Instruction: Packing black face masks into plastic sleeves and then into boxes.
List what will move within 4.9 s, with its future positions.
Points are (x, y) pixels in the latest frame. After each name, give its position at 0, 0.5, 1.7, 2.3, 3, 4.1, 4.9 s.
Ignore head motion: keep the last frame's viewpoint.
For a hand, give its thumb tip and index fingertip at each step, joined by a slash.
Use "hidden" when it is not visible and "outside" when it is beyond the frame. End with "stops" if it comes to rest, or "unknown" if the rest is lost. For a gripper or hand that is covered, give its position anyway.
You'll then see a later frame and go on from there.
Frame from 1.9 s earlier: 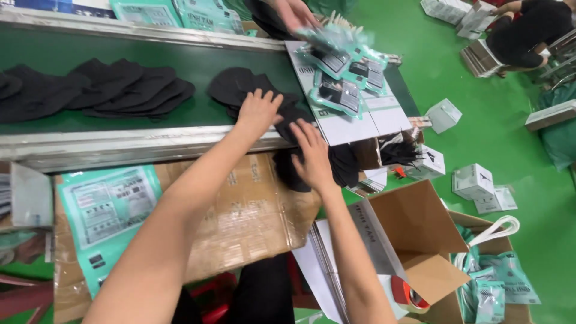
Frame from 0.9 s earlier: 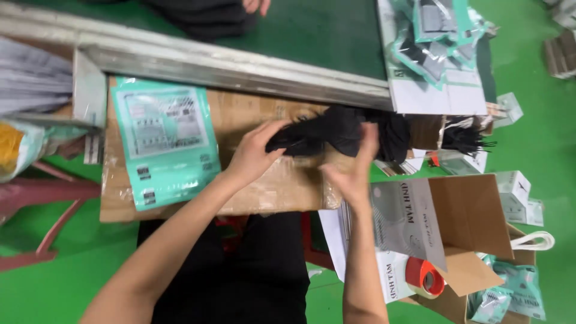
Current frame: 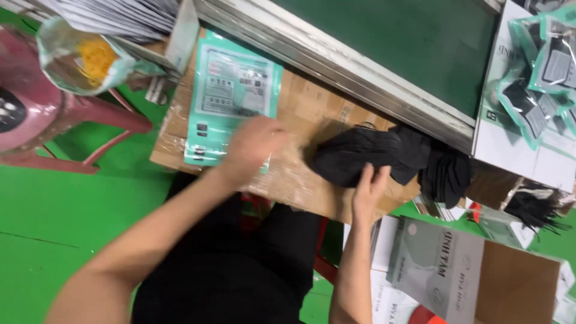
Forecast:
stack of black face masks: (356, 157) (277, 156) (318, 134) (349, 181) (473, 140) hidden hidden
teal plastic sleeve: (234, 101) (241, 118) (316, 126) (346, 171) (453, 131) outside (559, 296)
bunch of teal mask packs: (538, 79) (538, 79) (538, 79) (538, 79) (538, 79) (560, 88) (496, 75)
left hand: (286, 145)/(293, 132) (254, 135)/(253, 132) (316, 209)/(318, 204) (347, 134)/(348, 133) (465, 149)/(464, 132) (567, 79)/(546, 61) (474, 90)/(477, 79)
right hand: (368, 164)/(376, 153) (289, 143)/(294, 135) (327, 170)/(330, 159) (414, 176)/(417, 176) (528, 122)/(530, 120) outside outside

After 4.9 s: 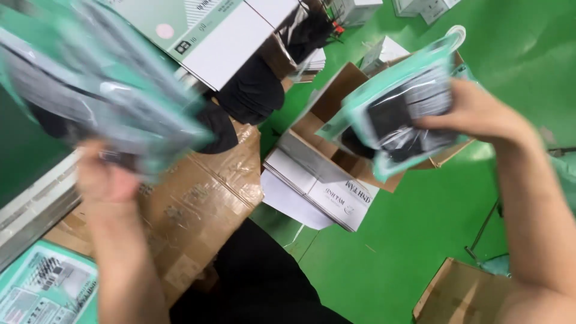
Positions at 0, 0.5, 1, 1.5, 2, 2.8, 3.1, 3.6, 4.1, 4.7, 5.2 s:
teal plastic sleeve: (396, 108) (337, 134) hidden hidden hidden hidden hidden hidden hidden hidden hidden
bunch of teal mask packs: (104, 90) (269, 148) (355, 138) (331, 125) (316, 158) (316, 158) (316, 158) hidden hidden hidden hidden
stack of black face masks: outside outside outside (86, 68) (152, 233) (155, 227) (154, 241) (151, 223) (125, 274) (125, 291) (87, 228)
teal plastic sleeve: (45, 290) (45, 290) (45, 290) (45, 290) (45, 290) (45, 290) (45, 290) (45, 290) (34, 305) (48, 270) (83, 239)
left hand: (103, 142)/(105, 107) (257, 197)/(257, 151) (320, 213)/(327, 185) (110, 91)/(68, 59) (125, 272)/(103, 260) (122, 282)/(106, 263) (128, 298)/(81, 286) (91, 318)/(31, 323) outside outside (117, 311)/(123, 297)
right hand: (421, 122)/(418, 97) (344, 138)/(349, 109) (375, 140)/(373, 125) (339, 150)/(342, 140) (186, 146)/(194, 117) (189, 174)/(185, 168) (138, 281)/(112, 216) (158, 222)/(155, 211) (86, 296)/(87, 287) (83, 309)/(78, 290) (113, 292)/(112, 291)

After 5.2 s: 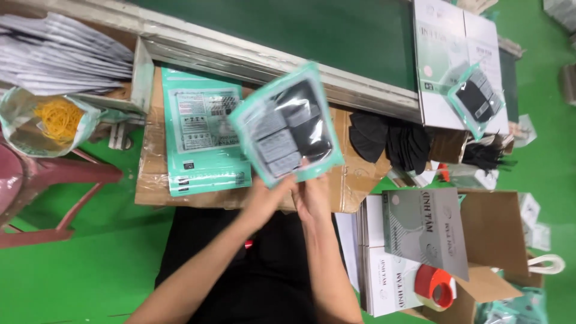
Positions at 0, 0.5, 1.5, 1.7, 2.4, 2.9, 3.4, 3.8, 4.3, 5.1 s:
stack of black face masks: (297, 121) (301, 171) (317, 193) (322, 168) hidden hidden hidden hidden hidden hidden
teal plastic sleeve: (288, 124) (312, 165) (331, 183) (337, 154) (478, 106) (439, 238) (465, 226) stops
teal pack of black masks: (475, 99) (475, 99) (475, 99) (475, 99) (479, 109) (436, 237) (469, 241) (469, 241) hidden hidden
stack of black face masks: hidden hidden (243, 6) (243, 6) (260, 24) (303, 145) (317, 172) (309, 150) (305, 165) (247, 184)
left hand: (288, 177)/(290, 174) (295, 154)/(297, 144) (320, 157)/(317, 148) (320, 122)/(312, 115) (240, 33)/(252, 17) (292, 160)/(288, 122) (303, 183)/(301, 167) (292, 153)/(295, 144) (292, 170)/(283, 131) (222, 157)/(221, 156)
right hand: (298, 165)/(292, 164) (334, 167)/(345, 153) (340, 175)/(341, 161) (333, 187)/(344, 162) (481, 122)/(486, 115) (448, 236)/(448, 236) (368, 138)/(378, 125) (344, 179)/(341, 166) (308, 176)/(311, 159) (254, 170)/(257, 167)

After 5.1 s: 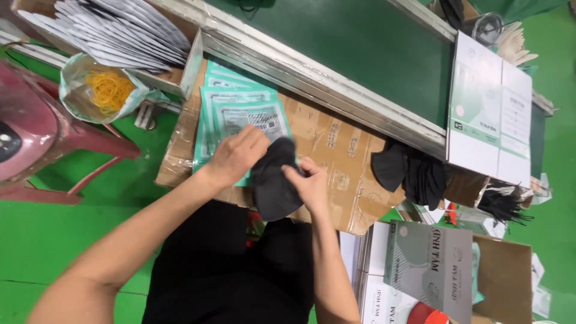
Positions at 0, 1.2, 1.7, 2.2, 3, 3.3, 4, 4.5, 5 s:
stack of black face masks: (277, 180) (284, 168) (310, 205) (319, 199) (332, 184) (326, 160) (349, 139) hidden hidden
teal plastic sleeve: (250, 131) (296, 170) (319, 197) (328, 191) (336, 176) (328, 152) (357, 129) (515, 253) (483, 275)
teal pack of black masks: hidden (498, 86) (498, 86) (498, 86) (498, 86) (498, 86) (463, 61) (516, 249) (478, 274)
left hand: (263, 149)/(263, 148) (316, 200)/(317, 183) (295, 163)/(295, 163) (316, 174)/(318, 166) (321, 183)/(321, 168) (309, 141)/(310, 132) (328, 114)/(336, 108) (405, 217)/(409, 171) (364, 211)/(372, 210)
right hand: (285, 169)/(288, 167) (324, 185)/(333, 175) (370, 184)/(371, 187) (345, 185)/(344, 183) (342, 175)/(343, 171) (448, 73)/(471, 64) (448, 90)/(466, 70) (488, 280)/(500, 274) (478, 275)/(500, 256)

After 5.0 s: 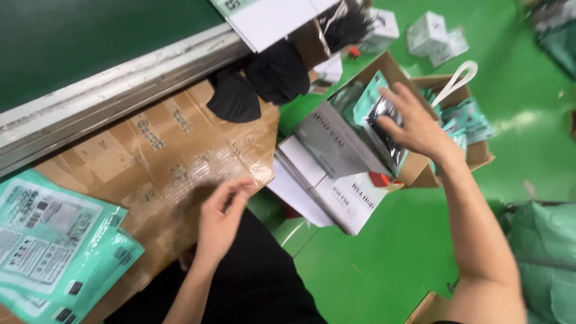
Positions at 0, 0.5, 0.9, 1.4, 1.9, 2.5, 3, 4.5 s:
stack of black face masks: (277, 72) (277, 72) (294, 69) (169, 159) (157, 194) (175, 188) (104, 268) (82, 316)
teal plastic sleeve: (52, 234) (52, 234) (52, 234) (52, 234) (52, 234) (44, 244) (41, 248) (136, 251)
left hand: (247, 196)/(253, 184) (241, 195)/(243, 184) (227, 207)/(228, 194) (184, 179)/(193, 169) (174, 221)/(111, 186) (83, 273)/(68, 267) (51, 287)/(44, 287) (77, 316)/outside
right hand: (381, 122)/(383, 89) (282, 126)/(286, 81) (287, 94)/(277, 58) (208, 218)/(179, 191) (169, 218)/(167, 158) (183, 177)/(177, 163) (100, 245)/(89, 240) (162, 256)/(164, 242)

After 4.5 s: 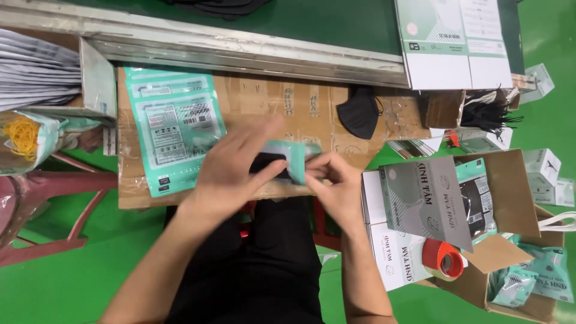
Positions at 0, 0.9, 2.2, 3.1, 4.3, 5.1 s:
stack of black face masks: (270, 166) (299, 195) hidden hidden hidden hidden
teal plastic sleeve: (279, 160) (306, 185) (462, 204) stops
stack of black face masks: (216, 5) (216, 5) (299, 148) (301, 142) (249, 145) (264, 168)
teal plastic sleeve: (176, 140) (176, 140) (176, 140) (158, 138) (207, 112) (272, 152)
left hand: (280, 160)/(270, 115) (294, 165)/(293, 159) (286, 177)/(265, 108) (204, 166)/(201, 162) (234, 155)/(230, 145) (267, 152)/(267, 141)
right hand: (302, 172)/(309, 164) (334, 162)/(336, 158) (287, 171)/(313, 119) (313, 140)/(312, 126) (263, 143)/(270, 130) (307, 154)/(317, 136)

